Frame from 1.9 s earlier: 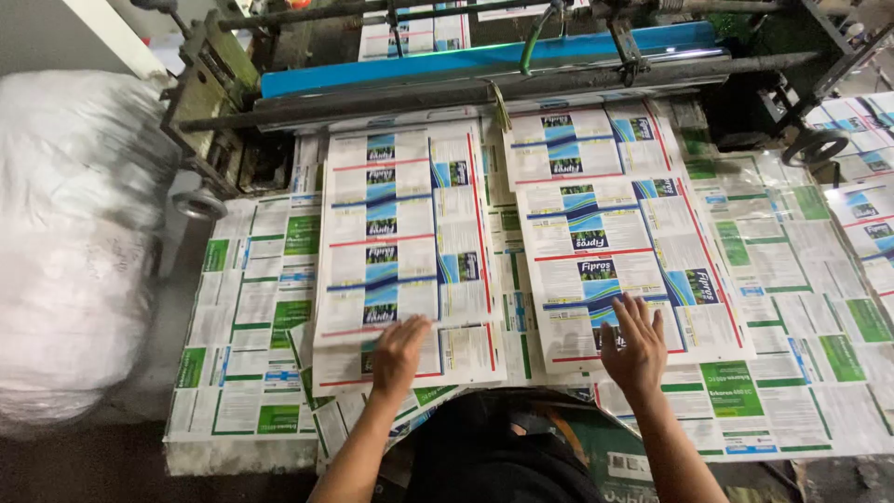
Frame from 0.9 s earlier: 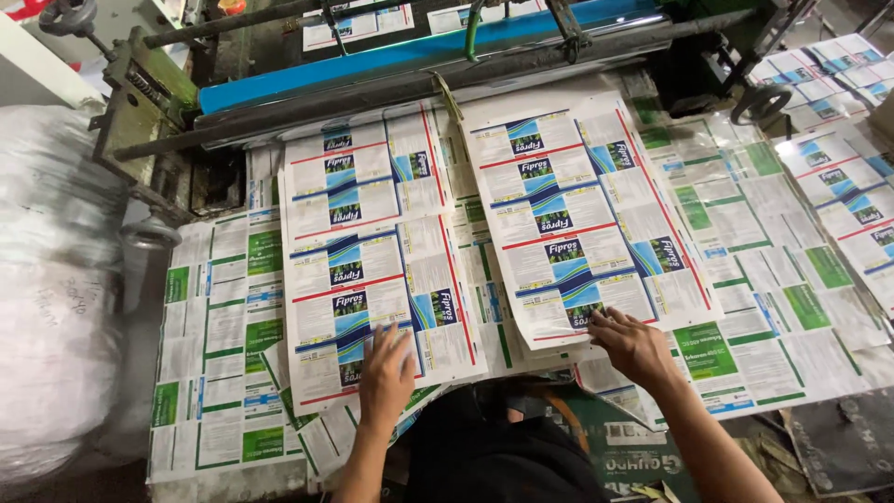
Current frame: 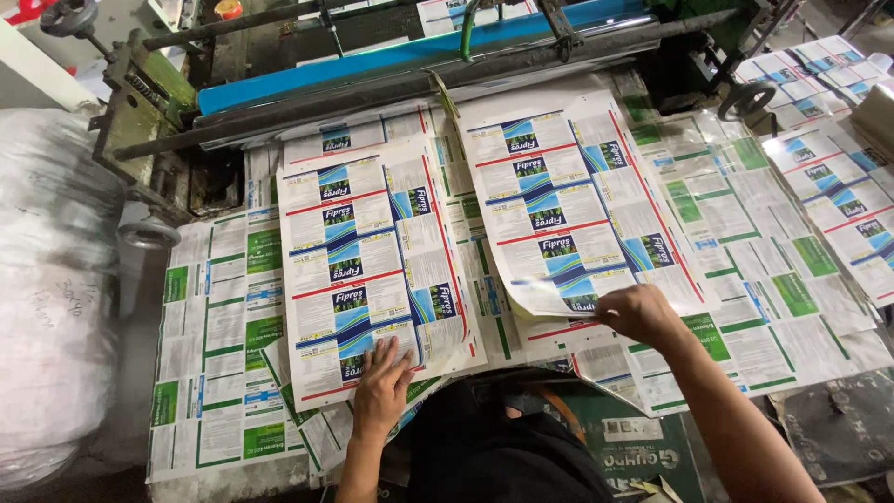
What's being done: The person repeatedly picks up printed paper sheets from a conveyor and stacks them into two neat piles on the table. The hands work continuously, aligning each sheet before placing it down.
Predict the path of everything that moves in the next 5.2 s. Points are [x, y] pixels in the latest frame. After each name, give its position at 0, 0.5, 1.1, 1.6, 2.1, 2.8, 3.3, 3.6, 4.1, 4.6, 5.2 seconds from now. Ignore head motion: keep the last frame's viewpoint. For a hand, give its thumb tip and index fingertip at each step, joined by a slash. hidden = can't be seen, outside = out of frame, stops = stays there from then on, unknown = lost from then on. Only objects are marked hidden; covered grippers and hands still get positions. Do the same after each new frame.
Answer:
printed Fipros paper sheet: [578, 217] [587, 205] [572, 161] [559, 140] [535, 108] [535, 108] hidden hidden hidden hidden hidden
printed Fipros paper sheet: [374, 277] [374, 277] [374, 277] [392, 253] [365, 236] [359, 190] [352, 144] [352, 144] [352, 144] hidden hidden
printed Fipros paper sheet: hidden hidden [626, 282] [626, 282] [626, 282] [626, 282] [574, 205] [572, 206] [562, 195] [558, 185] [558, 163]
left hand: [414, 369]/[410, 350] [411, 372]/[407, 366] [419, 386]/[412, 359] [379, 353]/[381, 349] [382, 338]/[390, 325] [384, 268]/[383, 250] [418, 379]/[404, 350] [419, 380]/[407, 352] stops
right hand: [597, 313]/[600, 313] [607, 316]/[581, 305] [576, 249]/[561, 237] [576, 238]/[573, 218] [582, 283]/[588, 258] [588, 352]/[588, 315] [611, 304]/[609, 304] [625, 311]/[597, 311] [602, 306]/[581, 297] [596, 292]/[576, 282] [569, 253]/[553, 238]

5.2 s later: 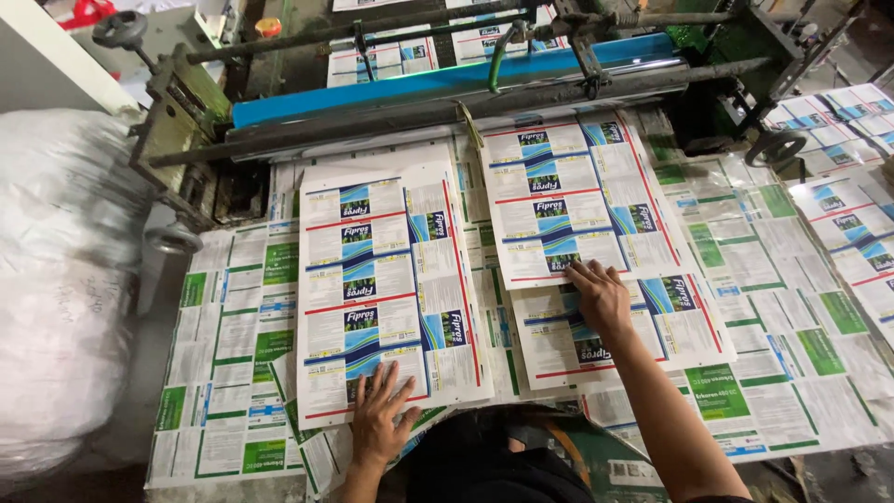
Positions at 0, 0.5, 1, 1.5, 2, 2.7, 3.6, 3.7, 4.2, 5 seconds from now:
printed Fipros paper sheet: [578, 196] [576, 177] [555, 145] [555, 145] hidden hidden hidden hidden hidden hidden
printed Fipros paper sheet: [388, 291] [389, 282] [388, 274] [380, 231] [377, 206] [381, 167] hidden hidden hidden hidden
printed Fipros paper sheet: [622, 330] [622, 330] [622, 330] [622, 330] [622, 330] [614, 240] [571, 201] [576, 196] [575, 175] [546, 136]
printed Fipros paper sheet: hidden hidden hidden [385, 297] [385, 297] [385, 297] [385, 297] [385, 297] [391, 299] [384, 235]
left hand: [419, 404]/[412, 377] [387, 362]/[385, 364] [399, 374]/[412, 359] [393, 309]/[405, 300] [395, 274]/[399, 259] [402, 405]/[400, 385] [399, 401]/[396, 399] [398, 403]/[396, 398] [385, 397]/[388, 395] [380, 325]/[390, 318]
right hand: [583, 283]/[568, 267] [589, 276]/[586, 258] [591, 317]/[595, 296] [600, 373]/[602, 349] [592, 387]/[590, 341] [627, 331]/[606, 318] [571, 284]/[556, 269] [566, 274]/[554, 261] [571, 270]/[562, 247] [586, 348]/[585, 330]

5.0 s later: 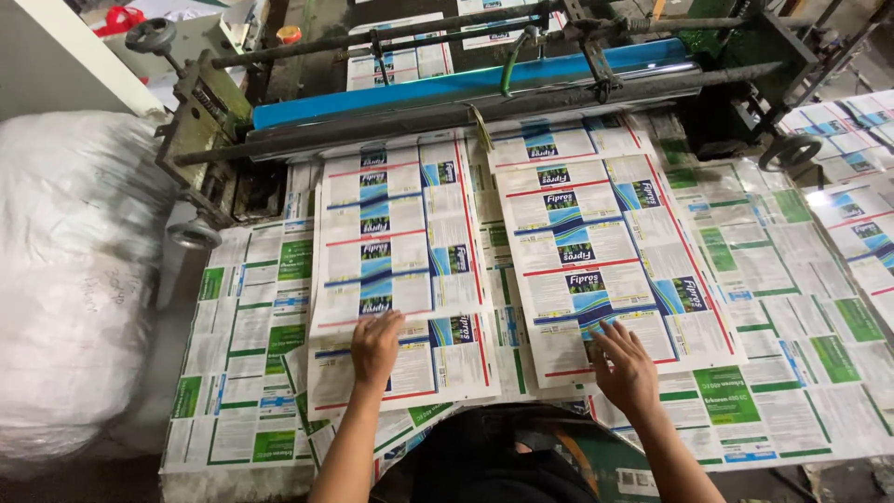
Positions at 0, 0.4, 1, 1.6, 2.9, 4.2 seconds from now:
printed Fipros paper sheet: [397, 231] [388, 213] [391, 169] [391, 169] hidden hidden
printed Fipros paper sheet: [615, 265] [615, 265] [603, 240] [606, 244] [577, 161] hidden
printed Fipros paper sheet: [412, 363] [412, 363] [412, 363] [412, 363] [385, 268] [398, 204]
left hand: [390, 322]/[400, 315] [391, 278]/[401, 273] [423, 395]/[413, 373] [397, 392]/[402, 382] [368, 357]/[380, 344] [398, 283]/[407, 268]
right hand: [595, 349]/[593, 331] [592, 382]/[597, 345] [619, 345]/[615, 344] [609, 355]/[590, 346] [574, 262]/[575, 240] [598, 384]/[602, 347]

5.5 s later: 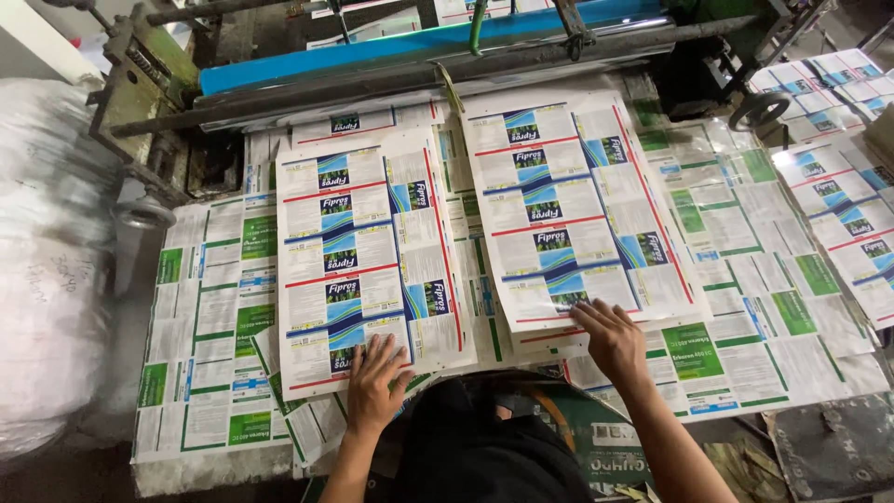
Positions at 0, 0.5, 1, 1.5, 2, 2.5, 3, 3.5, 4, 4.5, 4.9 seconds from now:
printed Fipros paper sheet: [576, 210] [566, 174] [560, 147] [541, 119] [541, 119] hidden hidden hidden hidden hidden hidden
printed Fipros paper sheet: [369, 263] [369, 263] [374, 268] [347, 264] [353, 215] [352, 190] [344, 138] [344, 138] [344, 138] hidden hidden
printed Fipros paper sheet: hidden [585, 243] [585, 243] [585, 243] [585, 243] [585, 243] [585, 230] [582, 215] [574, 191] [578, 163] [567, 141]
printed Fipros paper sheet: hidden hidden hidden hidden [347, 346] [347, 346] [347, 346] [347, 346] [347, 346] [347, 346] [377, 273]
left hand: [412, 369]/[404, 349] [416, 377]/[404, 354] [404, 363]/[402, 356] [380, 357]/[388, 352] [386, 302]/[400, 291] [387, 253]/[399, 240] [399, 342]/[401, 324] [416, 375]/[407, 350] [418, 376]/[407, 351] [418, 379]/[407, 356] [393, 352]/[391, 353]
right hand: [597, 318]/[574, 310] [577, 260]/[557, 252] [567, 242]/[551, 218] [580, 283]/[585, 257] [592, 327]/[596, 300] [581, 354]/[586, 322] [589, 345]/[585, 324] [619, 310]/[599, 310] [589, 301]/[571, 295] [572, 250]/[557, 239] [576, 247]/[568, 226]

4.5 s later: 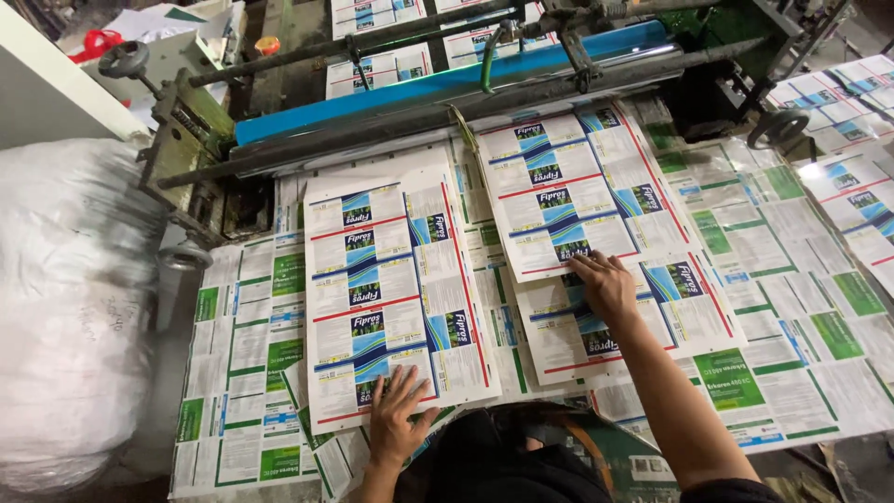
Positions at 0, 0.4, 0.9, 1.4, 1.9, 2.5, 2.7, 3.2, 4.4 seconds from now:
printed Fipros paper sheet: [581, 187] [568, 167] [548, 140] [548, 140] hidden hidden hidden hidden hidden
printed Fipros paper sheet: [397, 296] [388, 296] [383, 276] [374, 235] [369, 204] [364, 171] [364, 171] [364, 171] hidden
printed Fipros paper sheet: [629, 319] [629, 319] [629, 319] [629, 319] [629, 319] [564, 237] [570, 240] [567, 219] [568, 183]
left hand: [438, 405]/[427, 382] [413, 379]/[411, 379] [423, 376]/[432, 360] [415, 306]/[423, 296] [405, 302]/[414, 285] [423, 403]/[415, 377] [420, 397]/[416, 378] stops
right hand: [586, 270]/[571, 261] [591, 267]/[581, 247] [588, 267]/[584, 248] [597, 326]/[597, 304] [599, 370]/[599, 329] [593, 348]/[601, 340] [603, 349]/[601, 340] [612, 305]/[619, 301] [569, 272]/[554, 238]

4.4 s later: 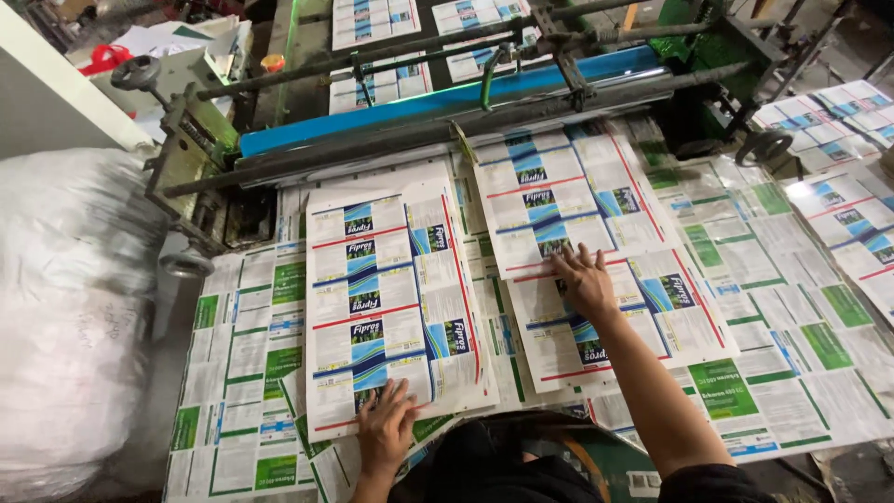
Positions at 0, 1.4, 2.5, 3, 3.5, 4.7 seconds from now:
printed Fipros paper sheet: [566, 198] [539, 143] hidden hidden hidden hidden
printed Fipros paper sheet: [394, 305] [382, 230] [371, 181] hidden hidden hidden
printed Fipros paper sheet: [617, 319] [617, 319] [583, 245] [574, 217] [559, 192] [534, 151]
printed Fipros paper sheet: hidden [388, 306] [388, 306] [388, 306] [388, 306] [378, 243]
left hand: [415, 406]/[412, 396] [385, 300]/[399, 286] [424, 417]/[409, 382] [425, 419]/[410, 384] [422, 418]/[409, 385] [392, 324]/[403, 312]
right hand: [566, 286]/[552, 252] [595, 386]/[596, 343] [605, 350]/[582, 345] [587, 311]/[569, 298] [575, 284]/[556, 260] [604, 363]/[605, 341]

